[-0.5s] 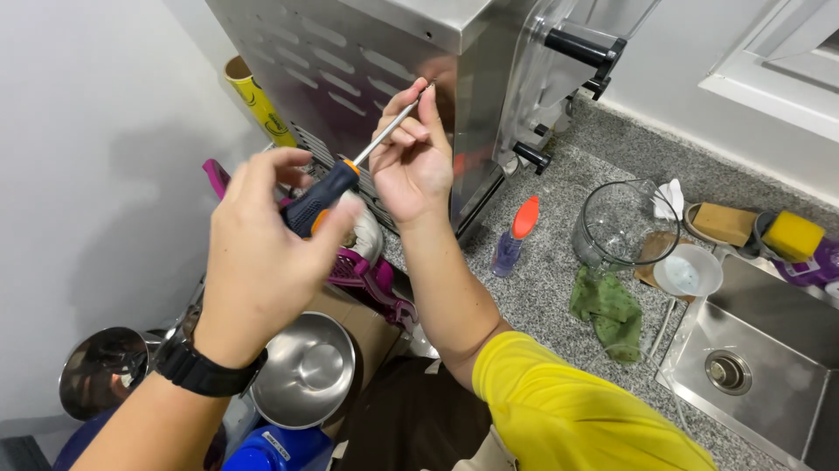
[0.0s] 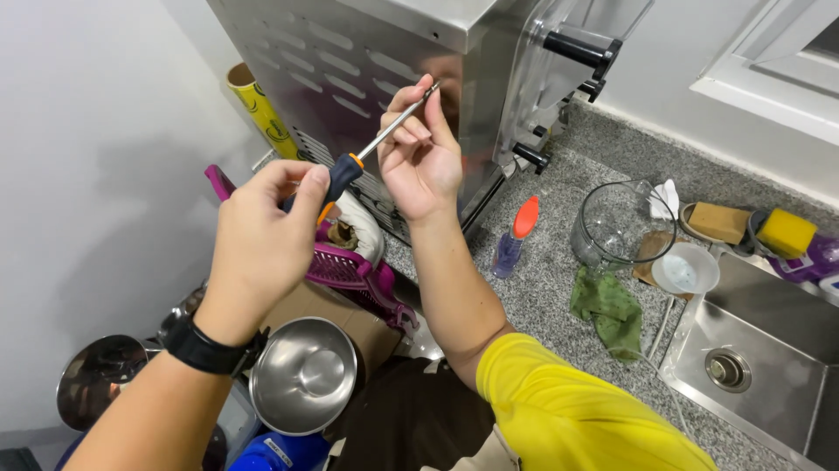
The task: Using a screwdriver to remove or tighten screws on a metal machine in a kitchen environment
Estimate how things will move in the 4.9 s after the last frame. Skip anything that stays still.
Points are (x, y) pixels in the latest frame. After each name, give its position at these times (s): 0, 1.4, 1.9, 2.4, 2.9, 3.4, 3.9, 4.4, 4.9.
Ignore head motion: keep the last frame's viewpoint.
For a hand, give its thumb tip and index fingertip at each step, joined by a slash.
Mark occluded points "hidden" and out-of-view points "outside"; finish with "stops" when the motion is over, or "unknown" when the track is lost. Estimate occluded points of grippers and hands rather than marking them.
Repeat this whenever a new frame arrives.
screwdriver with dark blue and orange handle: (347, 167) (454, 299) (473, 323) (462, 328) (469, 325) (460, 324) (448, 321) (390, 304) (178, 146)
small metal screw: (434, 86) (551, 310) hidden hidden hidden hidden hidden hidden hidden
left hand: (327, 176)/(329, 194) (440, 309)/(446, 311) (458, 332)/(461, 337) (449, 340)/(453, 343) (455, 334)/(458, 338) (445, 333)/(447, 337) (436, 331)/(437, 332) (390, 320)/(375, 301) (183, 173)/(160, 158)
right hand: (435, 96)/(427, 79) (547, 313)/(555, 307) (537, 356)/(542, 355) (554, 330)/(559, 330) (558, 330)/(562, 329) (537, 336)/(541, 332) (541, 336)/(549, 331) (480, 296)/(475, 292) (207, 106)/(198, 92)

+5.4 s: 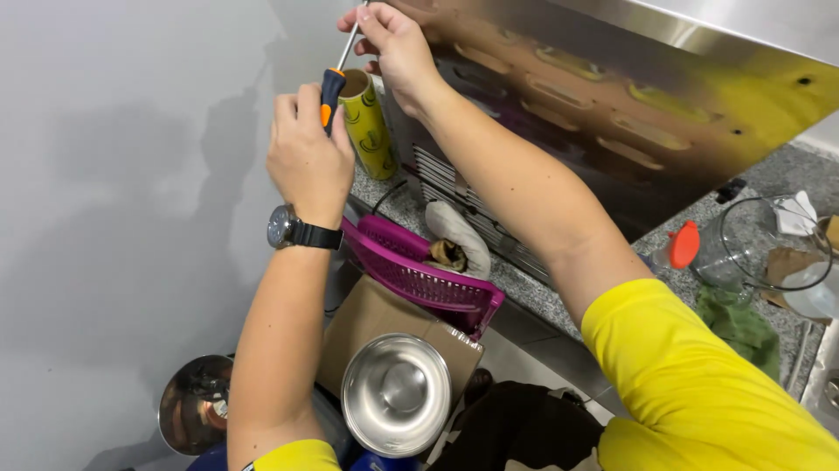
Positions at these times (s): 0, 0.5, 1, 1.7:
screwdriver with dark blue and orange handle: (336, 76) (340, 65) (333, 52) (331, 58)
left hand: (340, 109)/(320, 97) (339, 102)/(324, 90) (329, 72)/(318, 74) (305, 68)/(326, 99)
right hand: (359, 9)/(347, 25) (365, 6)/(349, 13) (358, 18)/(346, 3) (360, 9)/(348, 6)

